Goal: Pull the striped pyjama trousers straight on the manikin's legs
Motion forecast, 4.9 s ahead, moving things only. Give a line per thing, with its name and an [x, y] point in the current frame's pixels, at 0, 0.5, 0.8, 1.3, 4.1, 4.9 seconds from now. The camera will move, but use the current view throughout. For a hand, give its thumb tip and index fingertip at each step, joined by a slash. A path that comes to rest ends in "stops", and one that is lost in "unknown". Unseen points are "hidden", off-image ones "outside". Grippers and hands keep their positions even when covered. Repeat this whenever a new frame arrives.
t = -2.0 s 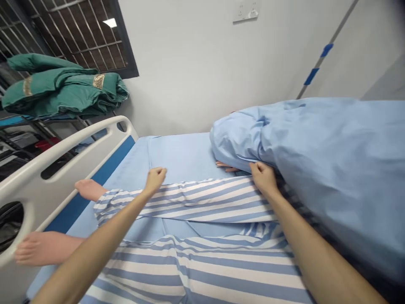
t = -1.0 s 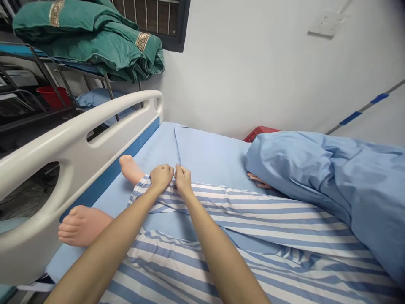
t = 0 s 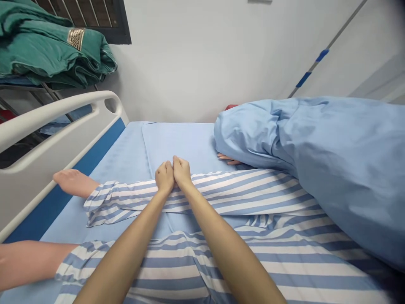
blue and white striped pyjama trousers: [206, 241] [220, 235] [219, 233] [228, 233] [214, 240] [214, 240]
left hand: [165, 161]/[168, 170] [193, 164]/[194, 173] [207, 164]/[206, 173] [252, 160]/[252, 170] [37, 236]/[85, 228] outside
right hand: [176, 157]/[176, 169] [210, 155]/[210, 169] [228, 157]/[229, 170] [260, 152]/[258, 162] unknown

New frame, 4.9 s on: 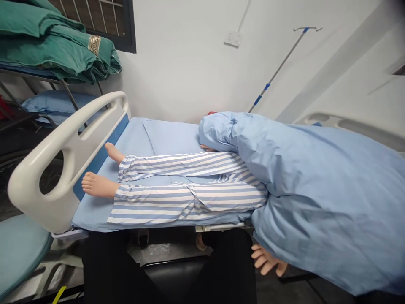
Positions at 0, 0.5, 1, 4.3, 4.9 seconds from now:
small white earbud case with hinged lid: hidden [185, 295] [158, 294] hidden [164, 286]
left hand: [176, 239]/[180, 238] outside/[186, 276] [167, 297]/[154, 291] unknown

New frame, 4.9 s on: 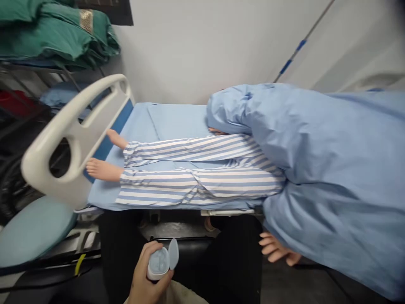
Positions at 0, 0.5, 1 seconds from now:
left hand: [170, 266]/[162, 248] [162, 265]/[152, 242] [164, 267]/[150, 242]

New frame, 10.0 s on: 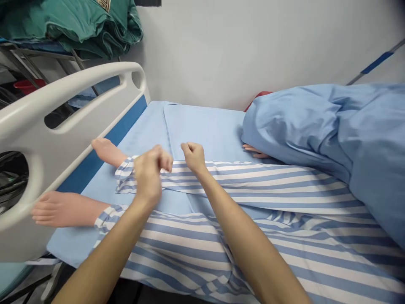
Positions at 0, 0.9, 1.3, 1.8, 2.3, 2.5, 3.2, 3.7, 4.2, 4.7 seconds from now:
blue and white striped pyjama trousers: [247, 221] [239, 222] [243, 223] [251, 225] [238, 219] [224, 218] [229, 212] [225, 221] [240, 221] [247, 223]
left hand: [156, 149]/[165, 163] [236, 145]/[235, 155] [261, 154]/[260, 164] [294, 149]/[292, 158] [268, 151]/[265, 164] [208, 140]/[204, 153] [161, 157]/[163, 160] [192, 152]/[190, 161] [252, 154]/[247, 163] [291, 161]/[288, 169]
right hand: [181, 146]/[190, 155] [251, 146]/[251, 160] [276, 149]/[273, 163] [316, 150]/[307, 164] [315, 156]/[311, 168] [290, 159]/[288, 167] [172, 139]/[176, 152] [235, 141]/[236, 156] [286, 147]/[281, 163] [319, 151]/[305, 164]

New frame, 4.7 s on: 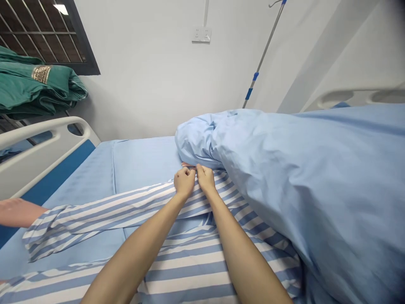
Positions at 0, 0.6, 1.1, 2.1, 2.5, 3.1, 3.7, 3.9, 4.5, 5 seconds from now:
blue and white striped pyjama trousers: [187, 241] [171, 249] [141, 256] [140, 271] [142, 274] [149, 269] [151, 260] [151, 262] [143, 265] [143, 265]
left hand: [192, 174]/[191, 180] [182, 187]/[179, 194] [50, 267]/[36, 284] [54, 261]/[40, 281] [53, 255]/[37, 279] [74, 264]/[70, 282] [98, 256]/[98, 261] [99, 256]/[98, 261] [96, 259]/[97, 263] [96, 262]/[99, 265]
right hand: [198, 163]/[197, 174] [202, 167]/[205, 177] [184, 179]/[189, 188] [36, 269]/[42, 290] [70, 263]/[72, 287] [86, 274]/[93, 299] [92, 263]/[92, 286] [83, 296]/[83, 295] outside [74, 303]/outside

